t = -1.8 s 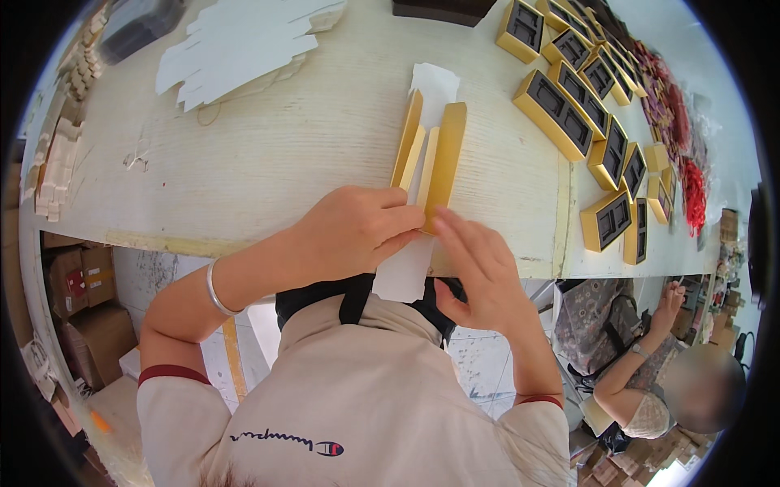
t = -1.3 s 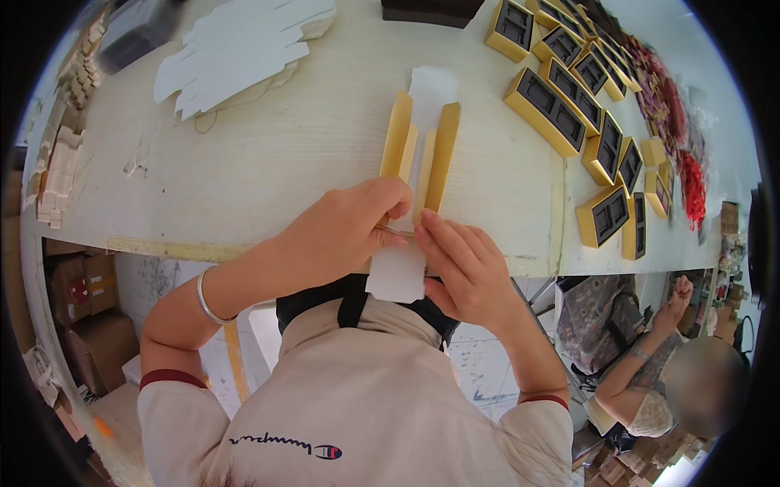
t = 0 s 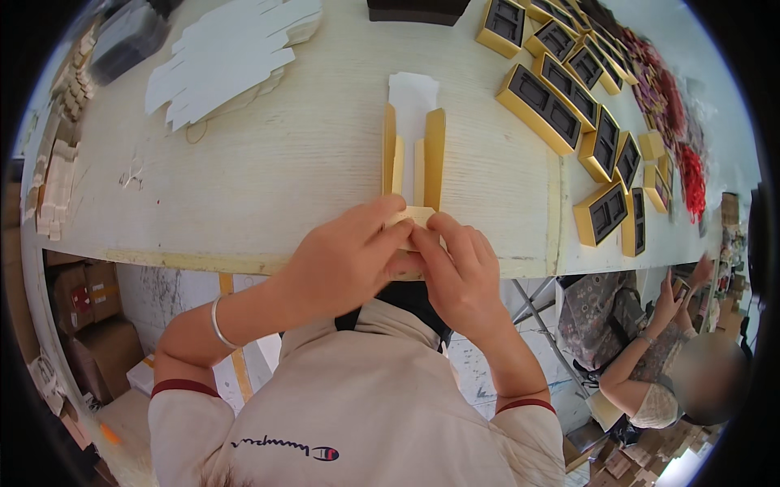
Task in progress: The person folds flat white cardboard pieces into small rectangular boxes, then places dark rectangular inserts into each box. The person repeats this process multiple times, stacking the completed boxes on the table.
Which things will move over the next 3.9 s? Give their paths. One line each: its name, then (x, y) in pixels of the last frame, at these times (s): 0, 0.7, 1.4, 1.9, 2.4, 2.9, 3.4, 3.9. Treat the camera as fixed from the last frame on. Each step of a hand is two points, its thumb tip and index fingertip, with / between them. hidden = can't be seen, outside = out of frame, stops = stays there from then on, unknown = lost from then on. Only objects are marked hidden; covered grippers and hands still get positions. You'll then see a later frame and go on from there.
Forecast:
gold and white cardboard box: (412, 170) (418, 177) (411, 186) (377, 193) (375, 178) (371, 167) (371, 159) (383, 170)
left hand: (399, 246)/(401, 229) (371, 248)/(386, 242) (324, 202)/(362, 193) (358, 255)/(356, 239) (368, 237)/(369, 228) (374, 235)/(382, 226) (369, 243)/(369, 212) (359, 241)/(353, 231)
right hand: (422, 253)/(418, 226) (436, 255)/(423, 246) (450, 234)/(453, 212) (433, 257)/(407, 233) (394, 232)/(408, 225) (421, 265)/(402, 227) (410, 250)/(404, 219) (401, 244)/(393, 228)

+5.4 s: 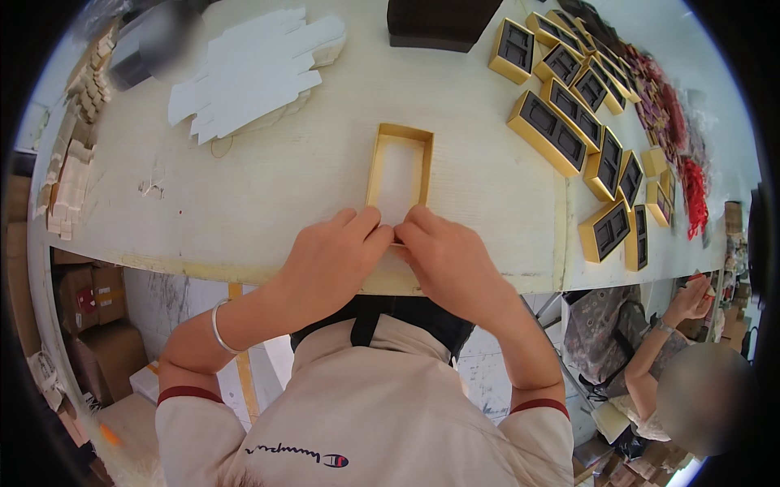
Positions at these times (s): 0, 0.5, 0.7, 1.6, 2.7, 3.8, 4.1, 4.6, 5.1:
gold and white cardboard box: (400, 185) (398, 204) (400, 198) (395, 194) (411, 212) (400, 207) (449, 188) (501, 119) (520, 136)
dark rectangular plastic insert: hidden hidden outside outside (413, 200) (402, 201) (450, 183) (505, 112) (525, 131)
white and gold cardboard box blank: (252, 75) (252, 75) (252, 75) (252, 75) (252, 75) (252, 75) (252, 75) (252, 75) (253, 54)
left hand: (363, 248)/(374, 243) (390, 266)/(401, 203) (370, 235)/(384, 186) (370, 236)/(339, 122) (393, 240)/(390, 163) (373, 256)/(407, 204) (385, 303)/(418, 222) unknown
right hand: (416, 255)/(407, 245) (448, 245)/(425, 232) (525, 122)/(502, 84) outside (460, 218)/(451, 183) (455, 234)/(442, 200) (486, 221)/(488, 192) (475, 137)/(482, 101) (272, 102)/(276, 90)

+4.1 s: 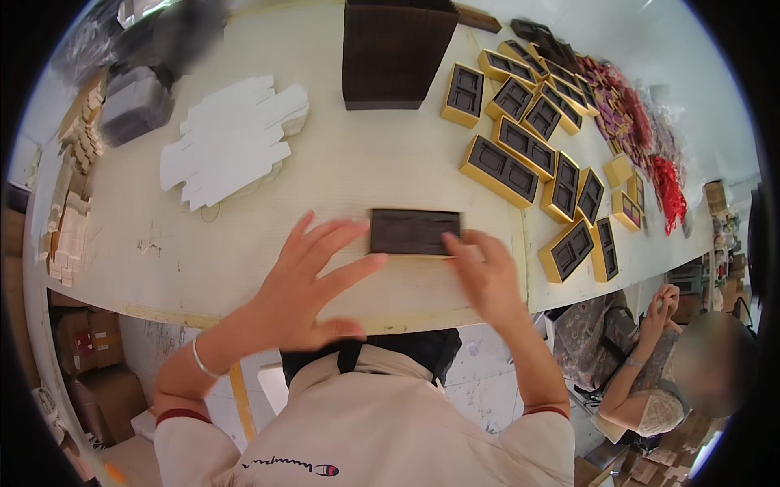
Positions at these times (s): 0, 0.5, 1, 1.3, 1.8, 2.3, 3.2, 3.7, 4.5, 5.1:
gold and white cardboard box: (414, 235) (455, 168) (473, 181) stops
dark rectangular plastic insert: (414, 231) (457, 162) (477, 176) stops
white and gold cardboard box blank: (232, 141) (232, 141) (233, 121) (282, 182) (352, 267) (355, 272) (354, 287) (352, 290) (365, 280) (360, 269)
right hand: (450, 262)/(448, 236) (431, 189)/(434, 156) (253, 168)/(256, 156) (324, 251)/(310, 241) (375, 311)/(373, 292) (381, 308)/(382, 304) (380, 311)/(377, 304) (364, 325)/(366, 311) (405, 258)/(395, 252) (374, 324)/(380, 315)

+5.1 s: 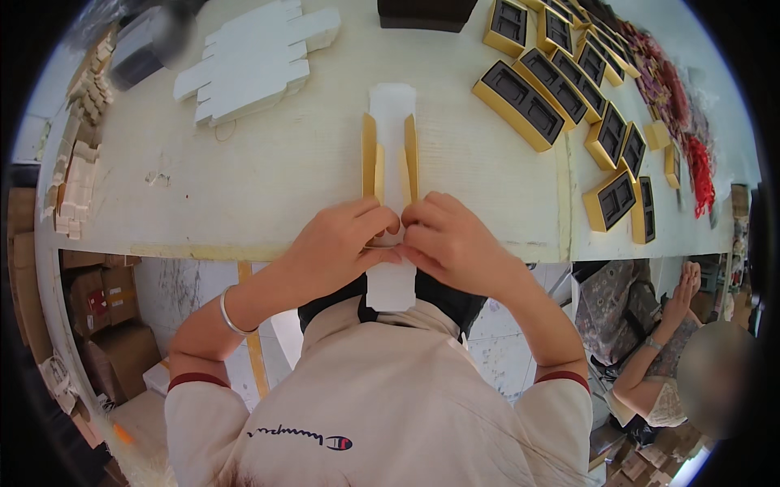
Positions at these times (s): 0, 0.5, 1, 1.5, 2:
white and gold cardboard box blank: (391, 189) (387, 187) (383, 174) stops
left hand: (395, 259)/(385, 238) (395, 247)/(385, 242) (399, 258)/(386, 234) (389, 232)/(389, 213) (367, 249)/(376, 241)
right hand: (404, 255)/(413, 244) (427, 264)/(411, 245) (414, 248)/(410, 233) (409, 239)/(406, 220) (415, 251)/(405, 234)

